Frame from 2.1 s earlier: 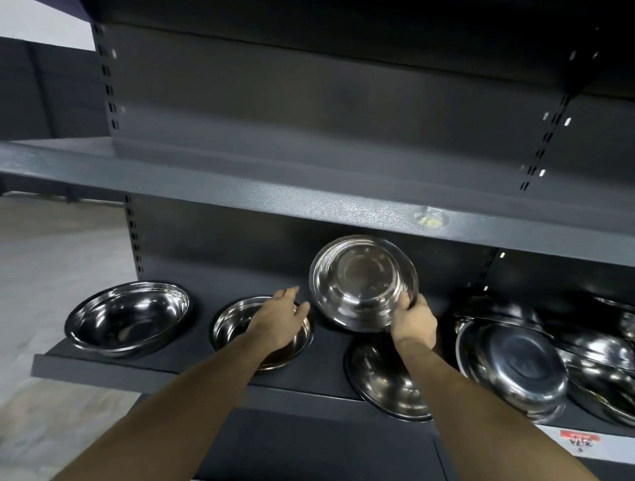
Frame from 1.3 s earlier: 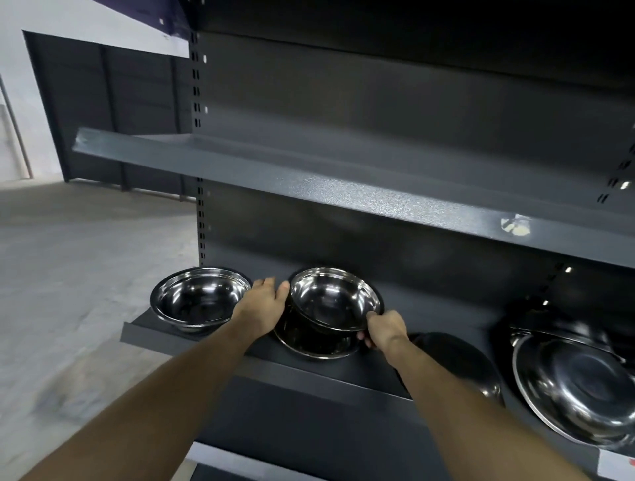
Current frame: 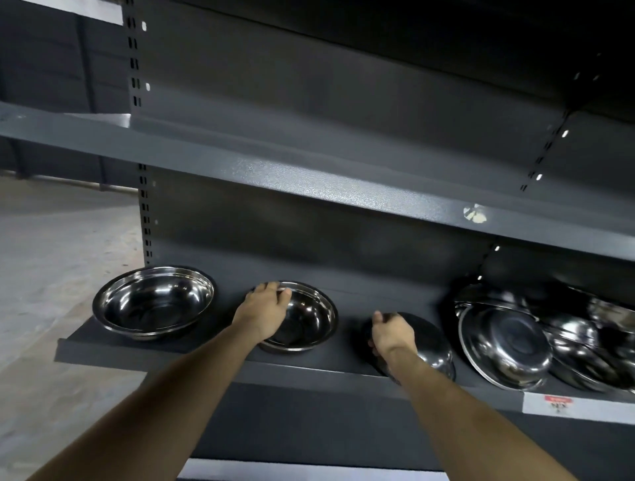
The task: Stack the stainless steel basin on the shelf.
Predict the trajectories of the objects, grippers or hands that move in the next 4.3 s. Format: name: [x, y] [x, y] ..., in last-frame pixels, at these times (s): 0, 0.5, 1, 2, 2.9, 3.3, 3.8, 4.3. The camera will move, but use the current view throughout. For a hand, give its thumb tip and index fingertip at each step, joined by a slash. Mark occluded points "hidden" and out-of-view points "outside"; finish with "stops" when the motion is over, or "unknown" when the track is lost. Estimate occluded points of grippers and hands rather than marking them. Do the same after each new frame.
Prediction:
stainless steel basin: [422, 347] [422, 347] [449, 352] [458, 314] [458, 315] [442, 318] [412, 322] [417, 311]
left hand: [286, 288]/[277, 284] [360, 300]/[345, 291] [400, 335]/[381, 323] [398, 310]/[371, 295] [430, 295]/[406, 284] [393, 278]/[396, 267] [374, 305]/[365, 292] [374, 283]/[356, 278]
right hand: [378, 310]/[376, 327] [422, 336]/[450, 328] [420, 371]/[428, 323] [469, 304]/[429, 320] [452, 315]/[445, 308] [464, 292]/[442, 327] [436, 335]/[434, 313] [445, 317]/[442, 312]

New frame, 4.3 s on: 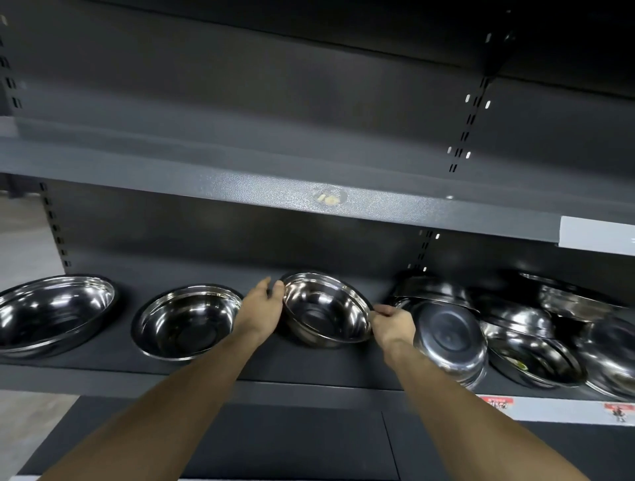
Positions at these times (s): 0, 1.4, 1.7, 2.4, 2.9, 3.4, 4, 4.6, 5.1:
stainless steel basin: [325, 309] [331, 340] stops
stainless steel basin: [435, 290] [435, 290] [435, 290] [435, 290] [437, 289] [440, 283] [442, 264] [409, 278] [384, 299]
left hand: [278, 282]/[268, 277] [260, 279]/[251, 268] [312, 289]/[305, 274] [425, 300]/[410, 287] [430, 291]/[407, 275] [435, 278]/[405, 269] [420, 256]/[401, 256] [382, 265]/[348, 243] [303, 301]/[281, 282]
right hand: [366, 314]/[367, 309] [384, 321]/[392, 320] [423, 314]/[436, 311] [461, 299]/[479, 291] [455, 293]/[471, 286] [456, 284]/[466, 279] [480, 279]/[476, 265] [452, 282]/[447, 278] [426, 319]/[427, 310]

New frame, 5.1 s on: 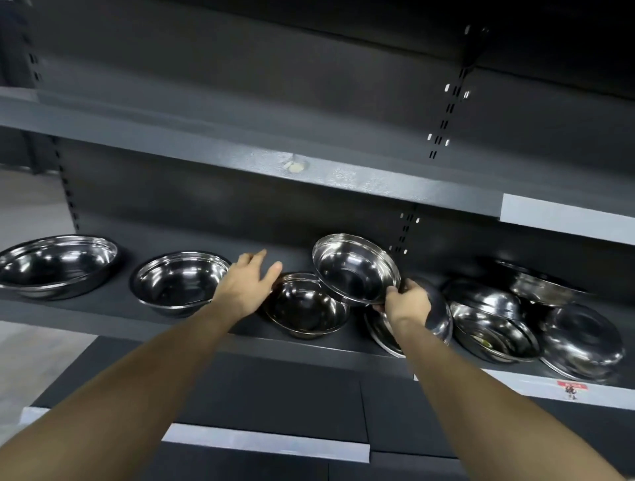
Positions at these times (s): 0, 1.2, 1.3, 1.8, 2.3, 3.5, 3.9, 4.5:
stainless steel basin: [355, 269] [309, 297] [307, 301] stops
stainless steel basin: [422, 319] [422, 319] [422, 319] [422, 319] [422, 319] [422, 306] [416, 279] [414, 290]
left hand: [278, 262]/[262, 247] [265, 269]/[251, 250] [268, 269]/[253, 251] [303, 277]/[290, 258] [385, 295]/[366, 275] [408, 274]/[382, 283] [372, 244]/[365, 263] [374, 264]/[370, 262]
right hand: [392, 289]/[395, 282] [345, 301]/[345, 306] [344, 302]/[345, 308] [369, 298]/[371, 295] [441, 303]/[451, 299] [439, 294]/[449, 292] [434, 282]/[451, 258] [457, 270]/[455, 270]

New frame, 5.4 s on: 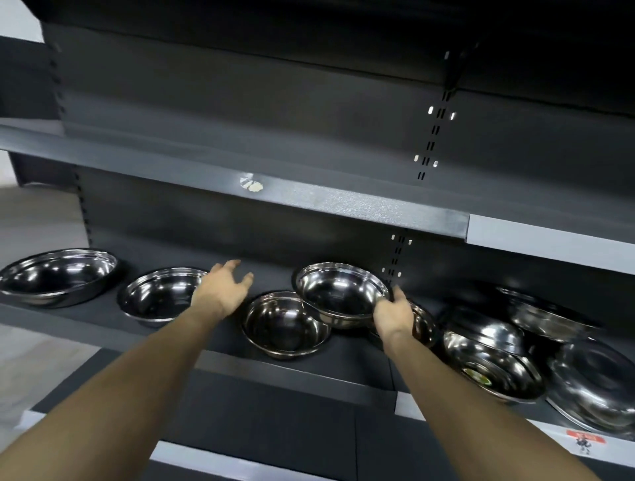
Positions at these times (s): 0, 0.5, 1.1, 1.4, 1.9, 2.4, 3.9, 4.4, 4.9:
stainless steel basin: [340, 294] [301, 306] [285, 322] stops
stainless steel basin: [421, 323] [421, 323] [421, 323] [421, 323] [421, 323] [421, 323] [405, 322] [409, 333] [410, 350]
left hand: [251, 274]/[237, 262] [229, 286]/[217, 272] [239, 289]/[229, 273] [289, 295]/[282, 278] [355, 312]/[348, 293] [383, 321]/[368, 301] [387, 327]/[375, 302] [377, 315]/[359, 292] [357, 323]/[340, 295]
right hand: [381, 300]/[396, 286] [342, 307]/[352, 295] [335, 311]/[347, 314] [379, 325]/[386, 333] [433, 346]/[437, 353] [422, 343]/[419, 356] [418, 350]/[411, 348] [432, 360]/[425, 362] [433, 371]/[424, 373]

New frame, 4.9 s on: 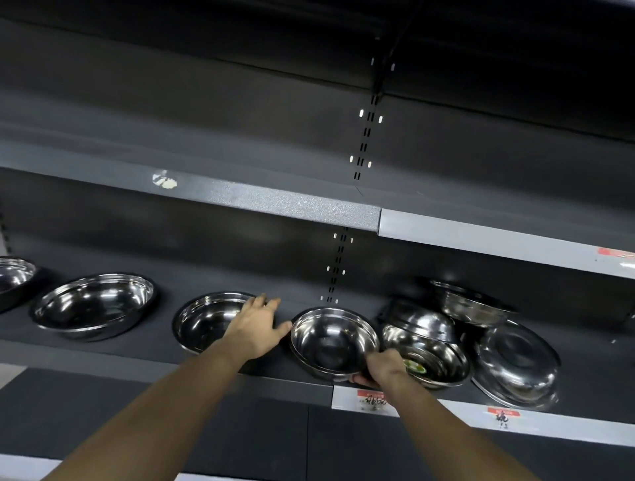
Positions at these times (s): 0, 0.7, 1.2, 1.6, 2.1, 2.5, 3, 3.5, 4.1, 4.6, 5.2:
stainless steel basin: [334, 342] [385, 338] [385, 338] [385, 338] [385, 338] [385, 338] [385, 338] [385, 338] [385, 338] hidden hidden
stainless steel basin: [473, 303] [473, 303] [473, 303] [474, 303] [470, 303] [471, 302] [440, 291] [357, 308] [350, 334] [349, 340] [355, 331]
left hand: [290, 320]/[276, 293] [358, 332]/[340, 307] [426, 333]/[405, 307] [434, 322]/[413, 296] [456, 318]/[436, 293] [442, 314]/[419, 286] [399, 315]/[371, 284] [310, 313]/[290, 283] [308, 318]/[291, 289] [316, 322]/[299, 296] [386, 318]/[369, 302]
right hand: [367, 363]/[359, 365] [424, 336]/[421, 358] [493, 320]/[508, 318] [493, 305]/[516, 320] [499, 291]/[503, 311] [491, 308]/[492, 312] [460, 302]/[463, 297] [382, 316]/[383, 313] [370, 331]/[380, 327] [378, 333]/[387, 324] [453, 325]/[455, 323]

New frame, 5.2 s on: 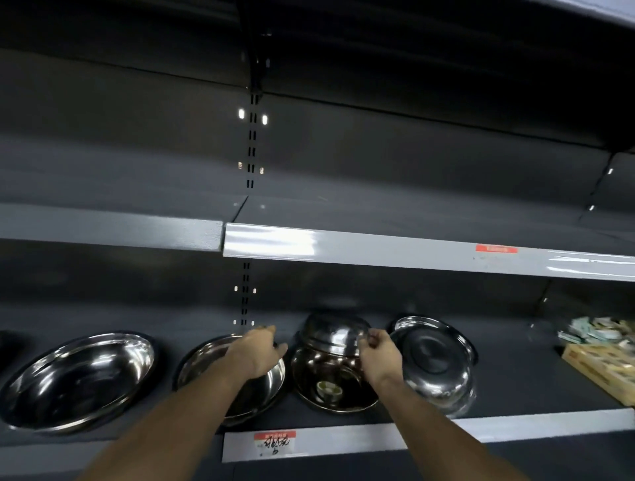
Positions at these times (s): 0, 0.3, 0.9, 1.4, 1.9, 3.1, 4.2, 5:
steel basin with green sticker: [335, 333] [342, 334] [346, 337] [337, 321] [337, 311] [235, 365] [237, 381] [237, 381]
left hand: [286, 342]/[272, 324] [323, 330]/[310, 317] [342, 319]/[316, 307] [322, 303]/[298, 300] [281, 289]/[291, 299] [173, 305]/[177, 313] [253, 348]/[250, 333] [331, 355]/[320, 339]
right hand: [360, 338]/[365, 335] [361, 333]/[367, 335] [348, 330]/[357, 335] [344, 334]/[372, 310] [380, 327]/[379, 305] [284, 351]/[289, 324] [326, 362]/[325, 366] [372, 379]/[377, 375]

